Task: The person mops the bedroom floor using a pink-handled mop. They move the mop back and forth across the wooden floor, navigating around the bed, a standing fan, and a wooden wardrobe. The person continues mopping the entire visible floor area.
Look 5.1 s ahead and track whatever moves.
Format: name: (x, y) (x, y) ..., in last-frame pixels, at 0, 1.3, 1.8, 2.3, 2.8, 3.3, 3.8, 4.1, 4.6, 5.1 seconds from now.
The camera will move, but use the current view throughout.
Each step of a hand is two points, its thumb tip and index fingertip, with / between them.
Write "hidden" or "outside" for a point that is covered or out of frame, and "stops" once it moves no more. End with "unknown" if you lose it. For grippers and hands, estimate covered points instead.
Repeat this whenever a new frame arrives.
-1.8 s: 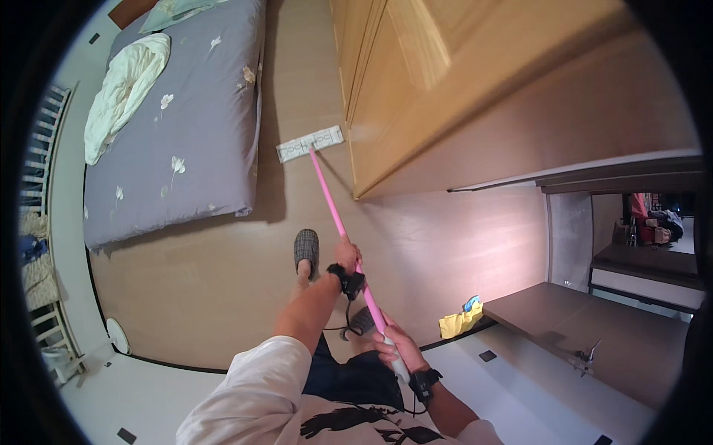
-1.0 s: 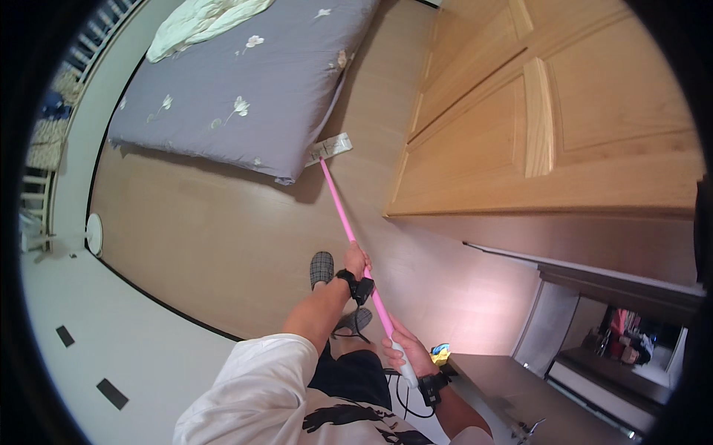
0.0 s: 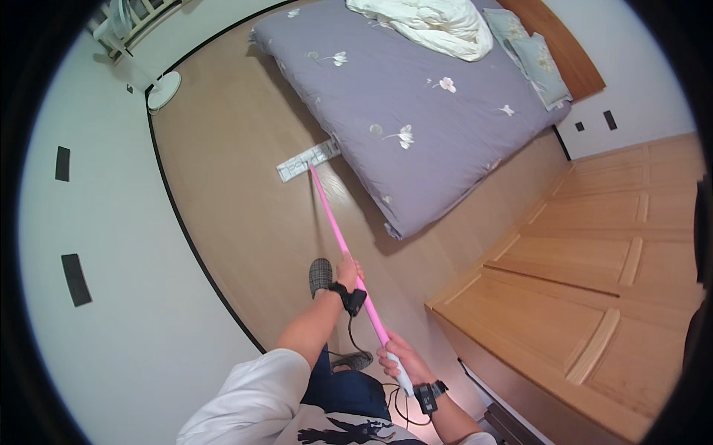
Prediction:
pink-handled flat mop: (340, 238) (281, 186) (231, 143) (248, 217) (169, 146) (170, 119) (197, 88) (187, 60) (190, 43) (217, 35)
left hand: (343, 251)/(355, 264) (303, 204)/(317, 212) (250, 160)/(261, 168) (289, 233)/(302, 232) (192, 158)/(199, 161) (191, 133)/(197, 135) (222, 112)/(226, 110) (206, 79)/(208, 80) (201, 61)/(204, 61) (235, 61)/(243, 60)
right hand: (388, 344)/(380, 327) (352, 263)/(345, 249) (264, 190)/(266, 183) (323, 246)/(316, 240) (184, 157)/(191, 157) (180, 126)/(187, 127) (197, 79)/(200, 82) (182, 54)/(185, 57) (186, 37)/(191, 42) (215, 8)/(219, 14)

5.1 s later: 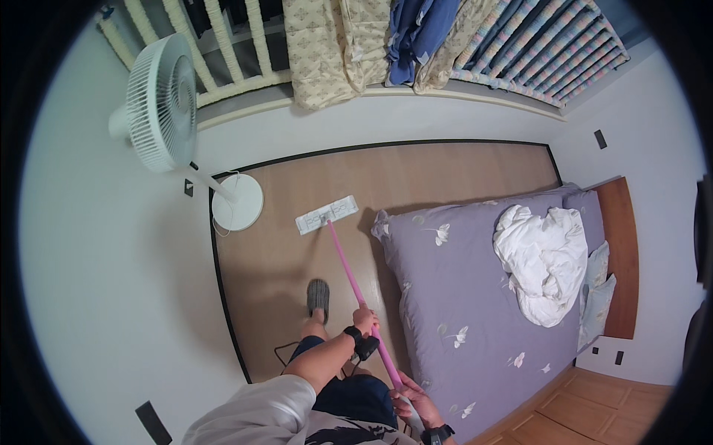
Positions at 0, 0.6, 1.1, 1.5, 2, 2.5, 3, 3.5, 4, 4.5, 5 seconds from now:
pink-handled flat mop: (355, 288) (359, 218) (361, 259) (339, 198) (360, 184) (348, 151) (345, 152) (398, 147) (378, 150) (407, 143) (430, 145)
left hand: (360, 303)/(371, 310) (355, 240)/(362, 248) (369, 277)/(382, 284) (350, 216)/(365, 220) (381, 212)/(388, 211) (356, 172)/(366, 172) (353, 175)/(359, 175) (409, 171)/(416, 165) (382, 175)/(389, 164) (400, 165)/(408, 155) (431, 156)/(437, 149)
right hand: (402, 389)/(396, 370) (386, 303)/(381, 289) (435, 343)/(424, 329) (426, 236)/(415, 235) (462, 187)/(448, 190) (442, 139)/(427, 146) (427, 117)/(412, 125) (485, 107)/(470, 115) (457, 109)/(445, 119) (479, 114)/(466, 123) (504, 105)/(493, 114)

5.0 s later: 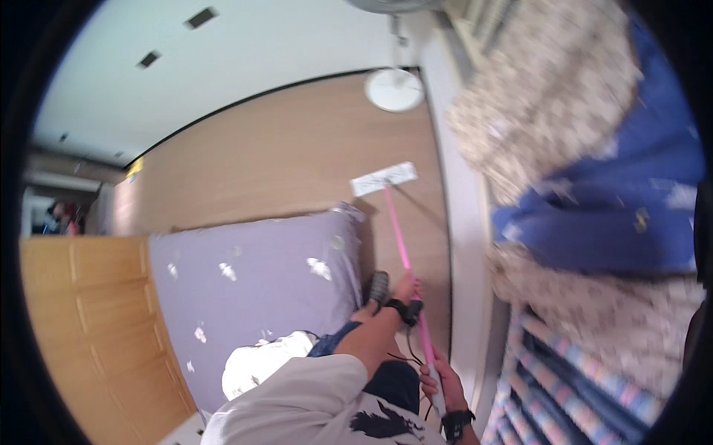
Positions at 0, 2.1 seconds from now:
pink-handled flat mop: (403, 253) (431, 366)
left hand: (407, 270)/(414, 279) (437, 362)/(443, 373)
right hand: (436, 362)/(430, 345) outside/(442, 433)

